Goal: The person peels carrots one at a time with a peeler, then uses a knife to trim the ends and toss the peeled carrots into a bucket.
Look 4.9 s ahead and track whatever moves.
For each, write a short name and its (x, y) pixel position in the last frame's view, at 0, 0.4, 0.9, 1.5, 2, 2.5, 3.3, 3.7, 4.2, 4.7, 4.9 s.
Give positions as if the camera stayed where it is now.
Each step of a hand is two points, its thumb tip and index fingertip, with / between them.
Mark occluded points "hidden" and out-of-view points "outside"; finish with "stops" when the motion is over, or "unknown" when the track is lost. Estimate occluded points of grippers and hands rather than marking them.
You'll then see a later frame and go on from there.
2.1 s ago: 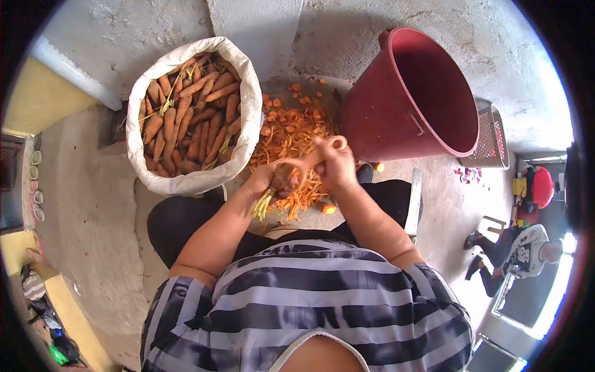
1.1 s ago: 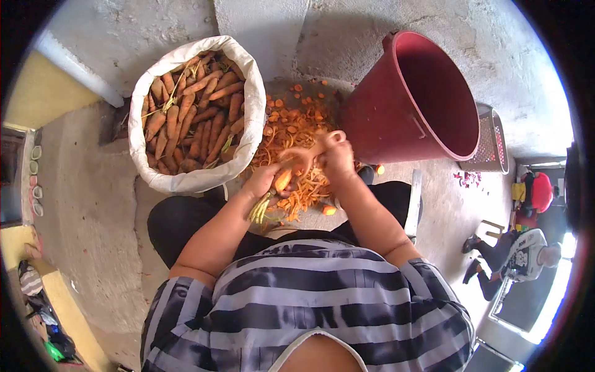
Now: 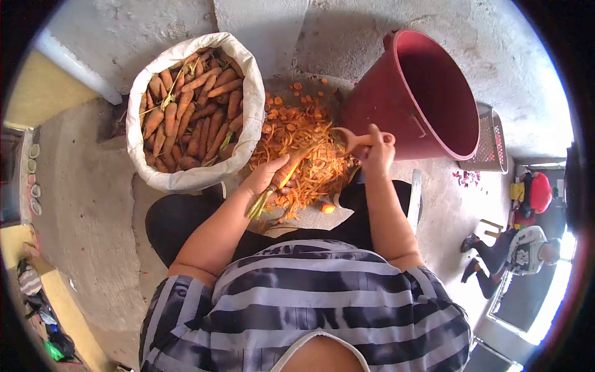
peach plastic Y-shaped peeler: (359, 140) (316, 146) (305, 166) (336, 148) (361, 135) (315, 151) (338, 125) (313, 166) (340, 133) (311, 179) (301, 182)
carrot with thick green stalks: (289, 168) (288, 174) (289, 180) (290, 171) (290, 170) (290, 180) (294, 176) (297, 167) (294, 171) (296, 173) (290, 166)
left hand: (284, 155)/(299, 160) (286, 160)/(300, 167) (290, 164)/(296, 170) (288, 158)/(301, 165) (288, 157)/(301, 163) (290, 163)/(302, 174) (291, 163)/(306, 172) (289, 161)/(303, 169) (291, 161)/(302, 170) (301, 163)/(312, 168) (299, 173)/(301, 172)
right hand: (373, 127)/(376, 133) (324, 128)/(328, 133) (310, 142)/(317, 146) (341, 129)/(347, 135) (366, 121)/(370, 128) (321, 127)/(323, 132) (340, 112)/(346, 118) (315, 142)/(321, 144) (349, 113)/(352, 123) (308, 208)/(305, 191) (379, 205)/(392, 191)

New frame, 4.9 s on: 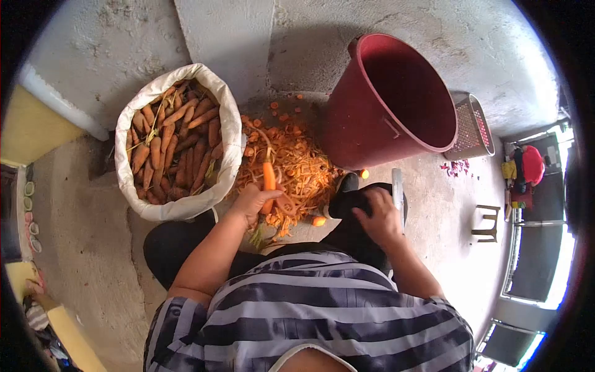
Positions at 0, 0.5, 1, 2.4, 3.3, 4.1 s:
peach plastic Y-shaped peeler: (281, 199) (273, 203) (268, 204) (265, 169) (259, 169) (253, 168)
large knife with black handle: (398, 197) (398, 215) (304, 172) (235, 176) (284, 145) (400, 119)
carrot with thick green stalks: (269, 186) (271, 179) (268, 179) (257, 192) (279, 173) (363, 81)
left hand: (278, 191)/(280, 190) (281, 186)/(274, 195) (276, 189)/(261, 199) (253, 164)/(258, 173) (279, 178)/(271, 178) (274, 180)/(259, 183)
right hand: (358, 211)/(369, 195) (395, 242)/(408, 233) (329, 208)/(331, 197) (266, 201)/(275, 179) (292, 162)/(297, 175) (403, 99)/(394, 97)

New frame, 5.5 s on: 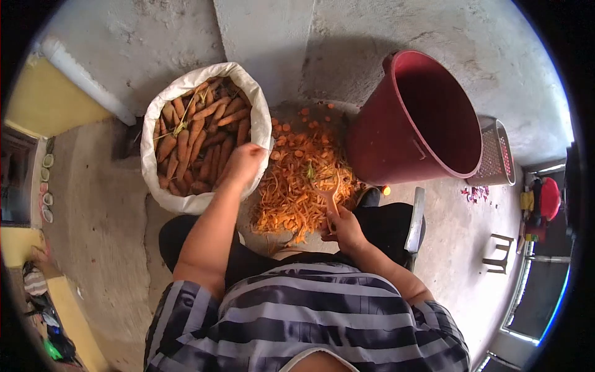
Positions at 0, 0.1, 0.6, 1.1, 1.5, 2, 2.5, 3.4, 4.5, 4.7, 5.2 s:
peach plastic Y-shaped peeler: (330, 200) (331, 199) (321, 207) (317, 204) (349, 165) (306, 176) (357, 153) (315, 177) (358, 163) (335, 168) (324, 168)
carrot with thin green stalk: hidden hidden hidden (250, 139) (283, 177) (288, 190) (290, 187) (285, 194) (292, 197) (289, 199) (289, 201)
left hand: (265, 152)/(263, 151) (246, 147)/(242, 144) (248, 154)/(243, 152) (252, 149)/(253, 148) (270, 179)/(287, 179) (281, 180)/(295, 179) (280, 184)/(299, 185) (283, 182)/(300, 186) (289, 186)/(305, 187) stops
right hand: (329, 210)/(324, 214) (333, 209)/(328, 218) (323, 220)/(325, 214) (328, 211)/(326, 210) (365, 155)/(362, 157) (321, 158)/(319, 160) (374, 141)/(372, 145) (332, 159)/(329, 162) (369, 153)/(369, 156) (350, 156)/(349, 158) (337, 155)/(336, 156)

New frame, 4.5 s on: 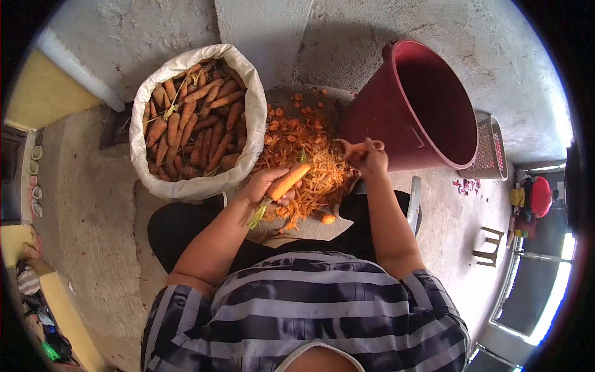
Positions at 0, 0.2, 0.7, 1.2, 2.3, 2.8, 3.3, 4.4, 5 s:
peach plastic Y-shaped peeler: (355, 148) (334, 152) (322, 152) (294, 176) (318, 160) (348, 146) (349, 147) (336, 149) (344, 147)
carrot with thin green stalk: (289, 180) (286, 182) (285, 185) (281, 191) (285, 184) (287, 186) (287, 186) (286, 187) (290, 189)
right hand: (367, 138)/(366, 142) (350, 139)/(349, 142) (336, 138)/(334, 140) (308, 158)/(305, 160) (335, 146)/(333, 148) (364, 137)/(362, 141) (359, 137)/(360, 139) (344, 140)/(343, 142) (356, 137)/(353, 139)

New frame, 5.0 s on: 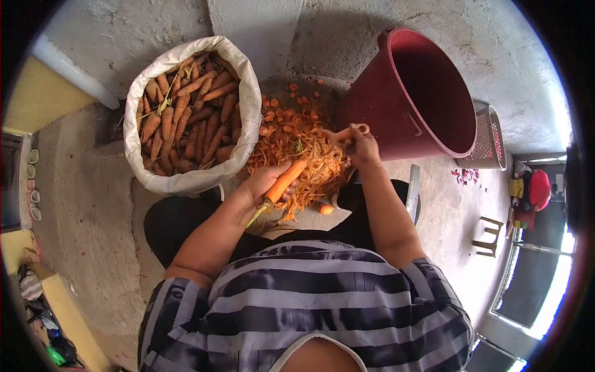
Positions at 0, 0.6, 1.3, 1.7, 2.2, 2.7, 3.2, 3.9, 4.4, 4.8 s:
peach plastic Y-shaped peeler: (340, 136) (312, 157) (306, 175) (279, 169) (278, 167) (268, 157) hidden hidden hidden (279, 148)
large knife with black handle: (413, 201) (413, 201) (413, 201) (410, 212) (338, 177) (316, 173) (307, 145) (277, 154) (317, 136) (310, 138)
carrot with thin green stalk: (286, 179) (280, 181) (293, 174) (289, 175) (292, 169) (284, 164) (283, 167) (281, 174) (302, 162) (298, 160)
left hand: (288, 161)/(302, 170) (282, 157)/(295, 165) (295, 161)/(310, 167) (299, 178)/(299, 174) (297, 178)/(290, 178) (289, 171)/(282, 169) (284, 151)/(290, 155) (277, 153)/(285, 160) (305, 172)/(303, 161) (295, 171)/(284, 157)
right hand: (353, 125)/(350, 127) (328, 139)/(324, 142) (313, 197)/(312, 187) (403, 236)/(415, 233) (358, 216)/(365, 203) (345, 206)/(347, 197) (316, 182)/(326, 165) (285, 184)/(301, 168) (324, 152)/(319, 166) (318, 149)/(314, 169)

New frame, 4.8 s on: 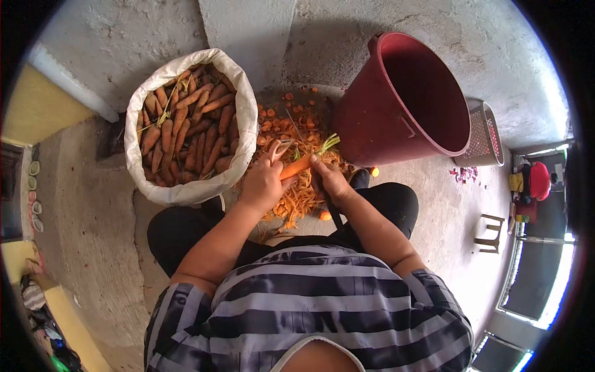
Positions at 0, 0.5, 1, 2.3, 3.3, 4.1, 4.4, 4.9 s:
peach plastic Y-shaped peeler: (276, 156) (281, 159) (219, 145) (292, 185) (274, 177) (260, 164) (260, 166) (270, 168)
large knife with black handle: (305, 145) (330, 149) (440, 152) (411, 216) (407, 217) (297, 181) (294, 180) (318, 159)
carrot with thin green stalk: (295, 167) (306, 175) hidden hidden hidden hidden hidden hidden
stubby carrot with long stalks: (224, 164) (224, 164) hidden (281, 160) (284, 162) (275, 166) (274, 171) (286, 173)
left hand: (292, 178)/(281, 164) (303, 188)/(297, 157) (220, 160)/(221, 137) (275, 157)/(285, 150) (288, 172)/(288, 164) (285, 185)/(280, 174) (286, 183)/(282, 168) (295, 186)/(287, 164)
right hand: (313, 156)/(311, 176) (324, 160)/(322, 162) (417, 173)/(426, 164) (296, 158)/(280, 173) (398, 243)/(409, 244) (329, 214)/(328, 203) (324, 211)/(323, 205) (324, 177)/(327, 170)

